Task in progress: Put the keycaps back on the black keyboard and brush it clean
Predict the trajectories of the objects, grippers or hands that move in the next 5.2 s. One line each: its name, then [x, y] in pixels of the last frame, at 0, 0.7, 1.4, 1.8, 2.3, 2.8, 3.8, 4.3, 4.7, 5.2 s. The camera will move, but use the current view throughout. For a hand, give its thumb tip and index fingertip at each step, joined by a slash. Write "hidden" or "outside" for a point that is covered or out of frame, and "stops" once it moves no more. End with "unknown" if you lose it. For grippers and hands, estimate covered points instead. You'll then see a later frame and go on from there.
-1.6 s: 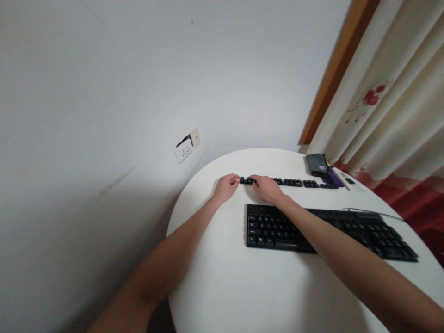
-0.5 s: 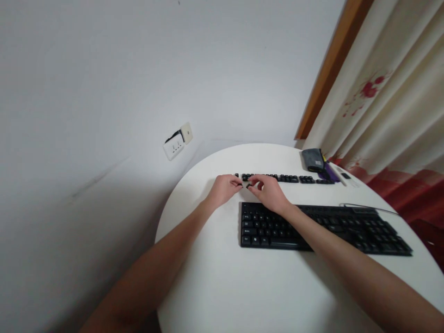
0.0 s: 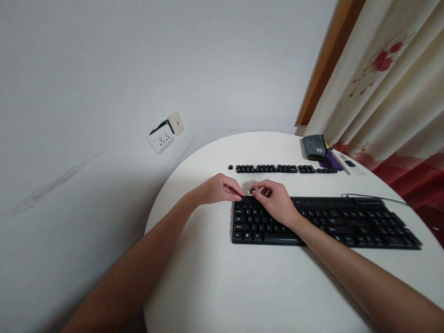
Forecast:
black keycap: [251, 191] [250, 192] [249, 195] [245, 201] [244, 202] [245, 202] hidden hidden hidden hidden
black keycap: hidden hidden hidden hidden hidden [239, 172] [242, 171] [242, 175] [242, 179] [242, 183]
black keycap: hidden hidden hidden hidden hidden [245, 171] [245, 171] [246, 175] [246, 178] [246, 183]
left hand: [240, 201]/[243, 198] [240, 207]/[242, 206] [241, 204]/[243, 198] [241, 204]/[243, 199] [241, 205]/[246, 198] [241, 202]/[245, 199] [238, 178]/[246, 169] [239, 182]/[248, 173] [241, 186]/[249, 182] [246, 187]/[247, 178]
right hand: [253, 192]/[251, 189] [253, 193]/[250, 191] [251, 196]/[247, 195] [248, 204]/[245, 202] [249, 208]/[245, 211] [255, 204]/[246, 210] [256, 201]/[246, 205] [255, 201]/[246, 205] [255, 200]/[246, 203] [261, 191]/[252, 193]

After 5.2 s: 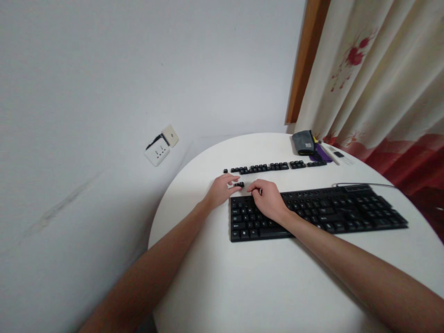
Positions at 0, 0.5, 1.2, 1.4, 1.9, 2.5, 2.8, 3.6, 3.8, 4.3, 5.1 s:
black keycap: [237, 185] [237, 186] [242, 188] [245, 189] [248, 201] stops
black keycap: [241, 184] [242, 186] [246, 187] [252, 182] stops
left hand: [241, 188]/[242, 180] [244, 189]/[243, 184] [246, 191]/[249, 187] [246, 190]/[249, 186] [250, 205]/[249, 205] [250, 204]/[249, 206] [249, 203]/[247, 204] [249, 203]/[251, 197] stops
right hand: [255, 191]/[247, 193] [250, 188]/[246, 183] [249, 188]/[246, 186] [253, 184]/[248, 181] [253, 182]/[248, 182] stops

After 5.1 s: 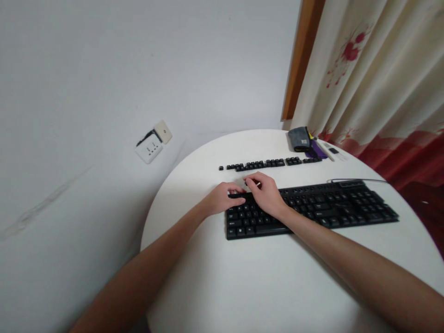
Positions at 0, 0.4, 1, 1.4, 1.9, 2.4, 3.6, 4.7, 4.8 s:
black keycap: [246, 180] [246, 181] [247, 194] [247, 198] [245, 198] [246, 196] [247, 195] hidden hidden
right hand: [248, 180]/[243, 182] [248, 180]/[244, 184] [248, 193]/[244, 194] [248, 199]/[246, 200] [247, 202]/[246, 202] [246, 200]/[248, 206] [247, 200]/[249, 208] [253, 192]/[257, 203] [256, 188]/[260, 200]

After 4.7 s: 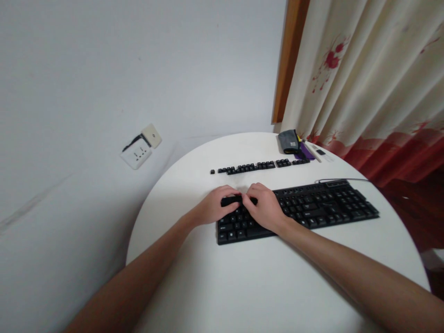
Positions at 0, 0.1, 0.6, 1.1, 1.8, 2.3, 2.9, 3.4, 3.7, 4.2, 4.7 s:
black keycap: hidden hidden hidden [232, 172] [232, 172] [233, 173] [232, 177] [243, 184] [242, 190] [240, 195] [241, 197]
black keycap: hidden hidden hidden [236, 171] [236, 171] [236, 173] [236, 178] [248, 185] [247, 189] stops
left hand: [238, 203]/[242, 195] [241, 211]/[245, 196] [241, 245]/[249, 196] [228, 240]/[240, 192] [231, 177]/[238, 172] [233, 177]/[237, 172] [235, 180]/[237, 178] [243, 188]/[247, 185] [243, 195]/[246, 190] [239, 198]/[244, 195] [238, 200]/[242, 197]
right hand: [245, 195]/[249, 206] [247, 191]/[251, 203] [250, 186]/[250, 198] [253, 188]/[258, 201] [250, 189]/[254, 201] [250, 189]/[254, 201] [250, 188]/[254, 201] [249, 189]/[247, 184] [248, 193]/[245, 190] [251, 188]/[246, 189] [250, 189]/[246, 191]

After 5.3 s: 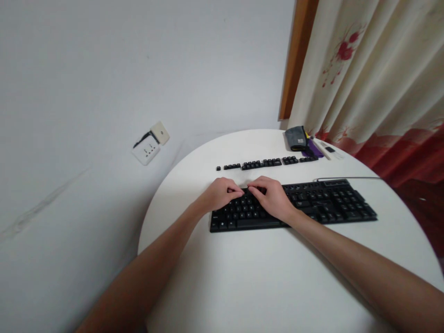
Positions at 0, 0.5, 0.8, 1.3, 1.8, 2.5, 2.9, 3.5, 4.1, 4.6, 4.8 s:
left hand: [241, 194]/[245, 195] [241, 194]/[243, 195] [241, 194]/[241, 195] [240, 195]/[242, 196] [240, 195]/[242, 196] [240, 195]/[241, 196] [240, 194]/[241, 195] [239, 193]/[240, 195] [239, 191]/[239, 195] [239, 190]/[238, 194] [236, 180]/[237, 180]
right hand: [251, 188]/[245, 188] [249, 192]/[243, 193] [248, 193]/[243, 195] [247, 195]/[244, 196] [247, 196]/[248, 197] [246, 197]/[249, 201] [246, 196]/[247, 200] [245, 195]/[245, 199] stops

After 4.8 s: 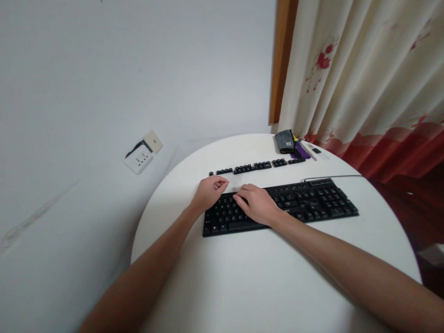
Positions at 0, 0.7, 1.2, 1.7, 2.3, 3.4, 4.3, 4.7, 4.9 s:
black keycap: [235, 173] [232, 173] [236, 174] [235, 174] [238, 187] [244, 196] stops
black keycap: [239, 172] [236, 172] [240, 174] [240, 175] [242, 185] [247, 180] stops
left hand: [228, 184]/[229, 185] [235, 174]/[238, 169] [236, 177]/[239, 173] [239, 177]/[240, 175] [240, 189]/[243, 186] [243, 197]/[247, 197] stops
right hand: [235, 197]/[238, 201] [234, 195]/[237, 200] [233, 195]/[236, 199] [234, 194]/[237, 200] [243, 188]/[240, 187] [249, 178]/[243, 180] stops

